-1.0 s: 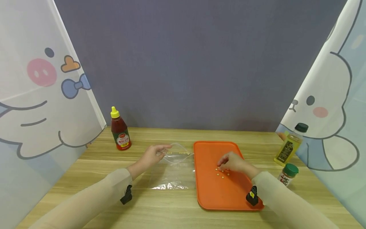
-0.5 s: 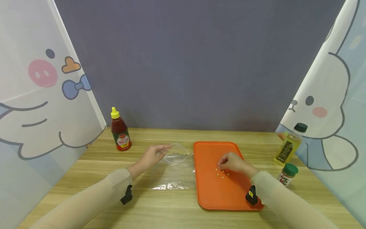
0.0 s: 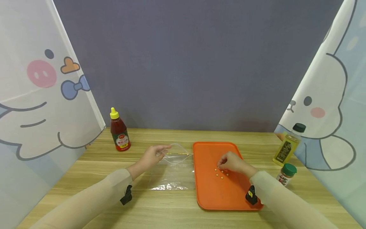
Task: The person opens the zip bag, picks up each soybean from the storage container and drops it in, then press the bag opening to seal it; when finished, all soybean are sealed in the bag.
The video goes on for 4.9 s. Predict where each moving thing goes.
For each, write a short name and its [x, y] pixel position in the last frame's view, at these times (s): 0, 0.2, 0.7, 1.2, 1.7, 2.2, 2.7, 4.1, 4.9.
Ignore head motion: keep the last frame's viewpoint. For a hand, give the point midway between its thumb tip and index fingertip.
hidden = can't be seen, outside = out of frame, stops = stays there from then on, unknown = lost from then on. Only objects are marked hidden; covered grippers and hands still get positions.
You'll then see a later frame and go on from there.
soybean: [218, 167] [218, 167] [214, 154] [193, 147] [177, 145] hidden hidden hidden hidden
soybean: [222, 171] [222, 171] [222, 171] [222, 171] [222, 171] [222, 171] [222, 171] [221, 170] [219, 157]
right hand: [219, 172] [220, 171] [214, 157] [194, 149] [175, 148] [183, 148] [212, 156] [222, 174] [219, 159]

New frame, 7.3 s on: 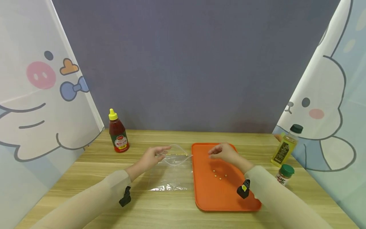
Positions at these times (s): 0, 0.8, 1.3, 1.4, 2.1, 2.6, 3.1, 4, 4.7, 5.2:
soybean: [214, 170] [214, 170] [214, 171] [214, 171] [203, 156] [186, 148] [177, 149] hidden hidden hidden
right hand: [209, 158] [214, 174] [214, 175] [214, 175] [203, 160] [184, 151] [175, 151] [193, 152] [213, 168] [215, 179]

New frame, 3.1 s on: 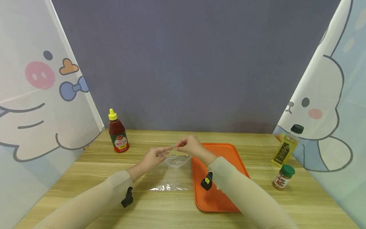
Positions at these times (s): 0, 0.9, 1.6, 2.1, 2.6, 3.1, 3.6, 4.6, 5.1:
soybean: [215, 176] [215, 176] [215, 176] [215, 176] [215, 175] [214, 175] [205, 160] [178, 148] hidden
right hand: [175, 151] [193, 152] [213, 169] [216, 179] [216, 180] [215, 179] [204, 163] [176, 151] [177, 149]

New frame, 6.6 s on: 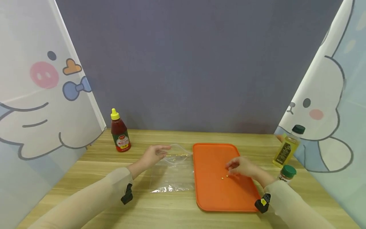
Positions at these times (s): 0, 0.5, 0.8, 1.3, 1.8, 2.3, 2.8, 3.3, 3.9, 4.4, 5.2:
soybean: [227, 176] [226, 175] [225, 176] [226, 174] [223, 160] [204, 145] [183, 146] [179, 146] hidden hidden hidden
right hand: [228, 174] [228, 180] [227, 181] [227, 178] [223, 163] [203, 148] [181, 148] [178, 148] [205, 155] [221, 177] [223, 183]

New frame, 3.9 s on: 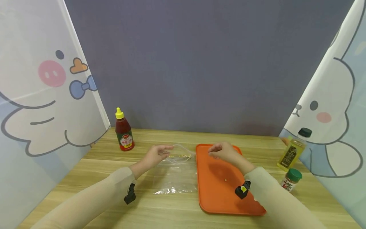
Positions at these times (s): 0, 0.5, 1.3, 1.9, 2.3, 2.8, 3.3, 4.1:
soybean: [225, 180] [225, 180] [225, 181] [219, 167] [201, 152] [182, 148] hidden hidden
right hand: [208, 156] [224, 179] [226, 185] [219, 170] [201, 155] [180, 150] [184, 146] [192, 156]

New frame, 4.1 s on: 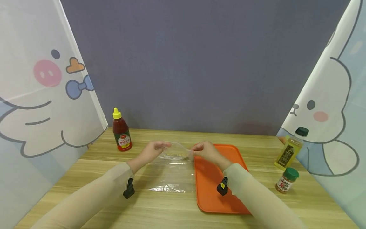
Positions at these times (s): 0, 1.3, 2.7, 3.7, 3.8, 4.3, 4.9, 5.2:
left hand: [165, 150] [157, 143] [161, 140] [184, 145] [183, 146] [179, 147] [166, 145] [161, 144]
right hand: [190, 156] [190, 146] [188, 147] [185, 145] [185, 145] [185, 148] stops

